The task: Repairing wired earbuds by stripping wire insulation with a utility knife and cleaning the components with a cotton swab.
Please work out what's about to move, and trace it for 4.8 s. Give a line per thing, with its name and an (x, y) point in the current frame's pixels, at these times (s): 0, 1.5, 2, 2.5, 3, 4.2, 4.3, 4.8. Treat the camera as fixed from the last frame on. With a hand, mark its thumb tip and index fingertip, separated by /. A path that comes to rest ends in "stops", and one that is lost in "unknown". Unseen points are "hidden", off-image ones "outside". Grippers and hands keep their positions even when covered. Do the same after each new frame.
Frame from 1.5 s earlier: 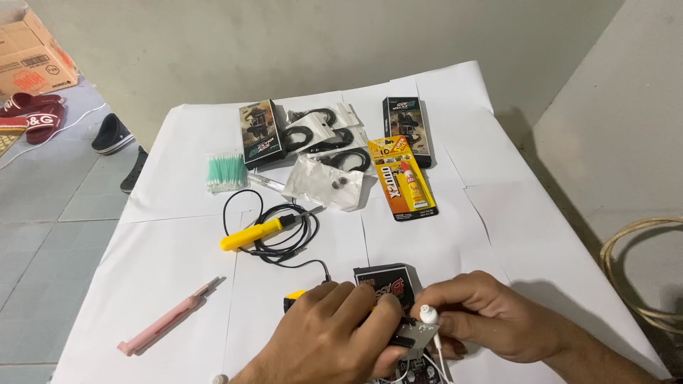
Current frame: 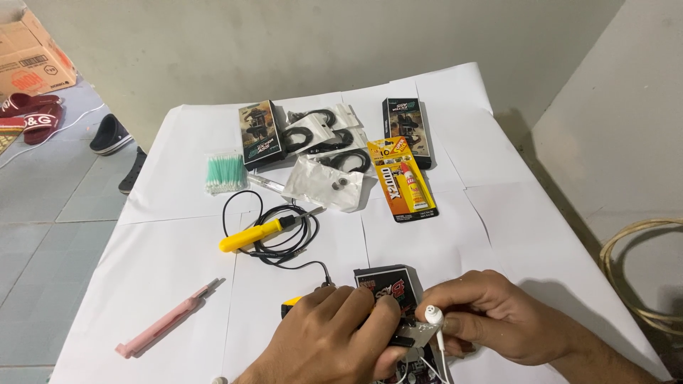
white wired earbuds: (434, 318) (428, 319) (423, 317) (419, 301) (417, 296) (428, 320) (431, 323) (435, 329)
yellow and black utility knife: (357, 323) (352, 321) (348, 320) (345, 313) (341, 315) (351, 329) stops
left hand: (410, 342)/(385, 315) (412, 337)/(382, 316) (411, 336)/(378, 314) (402, 319)/(375, 300) (401, 315)/(372, 297) (410, 347)/(379, 322) (407, 347)/(382, 324) (405, 353)/(383, 328)
right hand: (441, 327)/(423, 327) (439, 335)/(407, 319) (442, 334)/(409, 307) (432, 320)/(409, 290) (431, 315)/(413, 282) (436, 334)/(411, 324) (439, 338)/(417, 331) (439, 342)/(419, 343)

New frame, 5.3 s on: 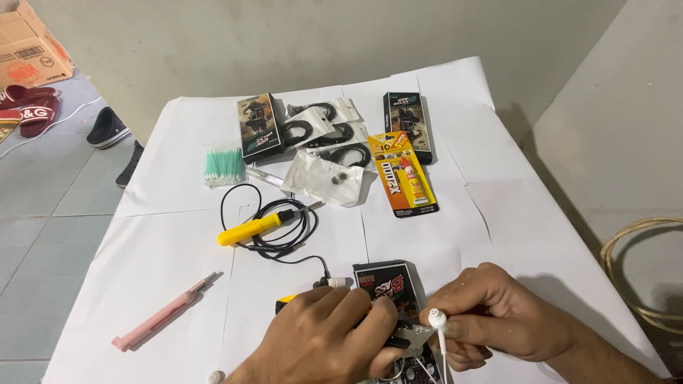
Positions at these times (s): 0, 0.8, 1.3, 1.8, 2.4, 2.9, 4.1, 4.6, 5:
white wired earbuds: (438, 320) (436, 329) (436, 333) (428, 324) (401, 262) (398, 270) (394, 286) stops
yellow and black utility knife: (354, 323) (354, 324) (354, 323) (353, 321) (303, 284) (295, 289) stops
left hand: (402, 344)/(383, 319) (411, 351)/(383, 328) (408, 352)/(386, 331) (409, 348)/(382, 323) (354, 259)/(337, 249) (394, 260)/(389, 282) (388, 271)/(387, 304) (386, 268)/(391, 308) (387, 267)/(389, 310)
right hand: (442, 331)/(418, 329) (442, 343)/(416, 339) (443, 348)/(424, 354) (435, 340)/(427, 355) (415, 275)/(404, 255) (410, 284)/(401, 261) (399, 289)/(395, 276) stops

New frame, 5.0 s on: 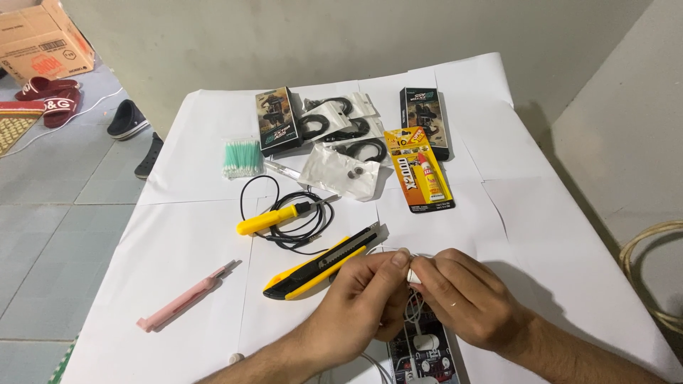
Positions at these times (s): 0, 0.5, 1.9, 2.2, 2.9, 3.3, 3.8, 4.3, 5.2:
white wired earbuds: (413, 276) (415, 267) (243, 163) (258, 162) (387, 239) stops
yellow and black utility knife: (321, 265) (321, 265) (294, 276) (343, 217) (452, 265) (440, 264) (435, 269) (433, 270) (443, 268)
left hand: (402, 257)/(403, 297) (419, 286)/(429, 280) (251, 170)/(275, 174) (270, 175)/(285, 175) (389, 258)/(397, 256) (387, 261)/(395, 255) (385, 259)/(392, 251) (366, 259)/(382, 232) (359, 256)/(371, 232)
right hand: (416, 280)/(413, 264) (417, 278)/(423, 264) (344, 261)/(341, 261) (380, 225)/(345, 201) (447, 290)/(458, 231) (436, 291)/(426, 256) (434, 294)/(424, 255) (432, 297)/(423, 251) (434, 294)/(424, 249)

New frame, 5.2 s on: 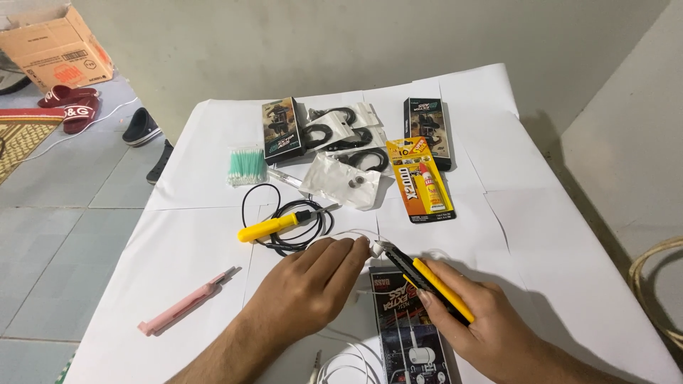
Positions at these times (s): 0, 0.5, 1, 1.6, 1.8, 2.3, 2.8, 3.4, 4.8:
white wired earbuds: (377, 250) (377, 252) (376, 251) (375, 249) (377, 251) (376, 259) (377, 262) stops
yellow and black utility knife: (429, 282) (427, 284) (426, 281) (417, 277) (418, 280) (416, 289) (417, 293) stops
left hand: (352, 266)/(364, 242) (373, 267)/(372, 251) (381, 273)/(381, 263) (376, 265)/(388, 258) (380, 270)/(391, 263) (379, 279)/(389, 259) (377, 282)/(384, 259) (383, 285)/(395, 263) (385, 286)/(397, 264)
right hand: (428, 306)/(419, 260) (426, 308)/(419, 258) (430, 303)/(420, 254) (438, 303)/(430, 256) (440, 304)/(433, 258) (439, 308)/(432, 269) (430, 312)/(432, 271) (430, 311)/(433, 272) (437, 306)/(435, 279)

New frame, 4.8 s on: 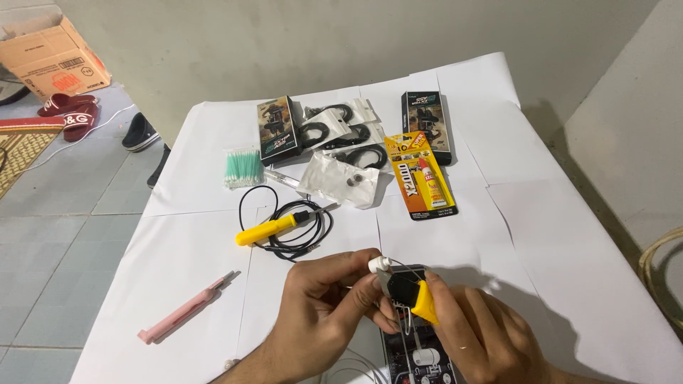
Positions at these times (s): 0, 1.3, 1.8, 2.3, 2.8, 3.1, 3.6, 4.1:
yellow and black utility knife: (418, 295) (422, 295) (422, 293) (427, 292) (430, 295) stops
left hand: (383, 286)/(395, 263) (386, 284)/(398, 260) (393, 284)/(401, 268) (389, 277)/(406, 268) (391, 286)/(403, 287) (390, 287)/(403, 290) (389, 285)/(398, 291) (383, 277)/(397, 285)
right hand: (439, 303)/(436, 276) (433, 311)/(439, 277) (431, 312)/(439, 276) (438, 304)/(446, 270) (444, 304)/(448, 272) stops

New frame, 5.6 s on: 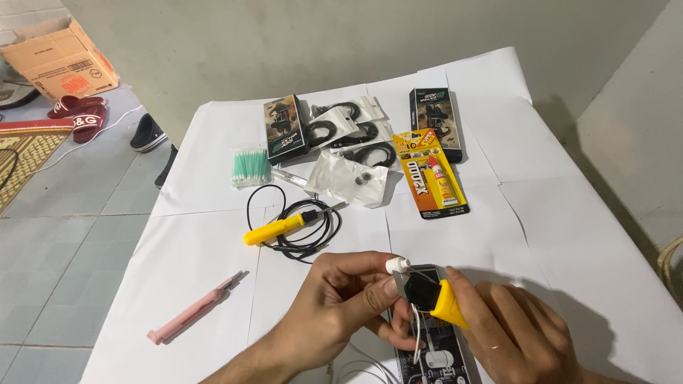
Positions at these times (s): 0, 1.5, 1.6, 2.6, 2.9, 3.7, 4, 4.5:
white wired earbuds: (397, 266) (428, 301) (429, 303) (421, 293) (401, 280) (393, 271) stops
yellow and black utility knife: (438, 298) (462, 276) (463, 278) (470, 278) (460, 298) (452, 295) stops
left hand: (400, 286)/(416, 285) (428, 322)/(429, 326) (428, 323)/(427, 326) (403, 300)/(418, 285) (388, 291)/(399, 270) (380, 292)/(391, 261) (374, 287)/(387, 262) (366, 277)/(378, 255)
right hand: (459, 303)/(457, 275) (453, 308)/(437, 292) (452, 309)/(437, 292) (452, 300)/(443, 287) (445, 318)/(435, 282) (444, 316)/(432, 278) (444, 317)/(432, 283) (445, 317)/(428, 292)

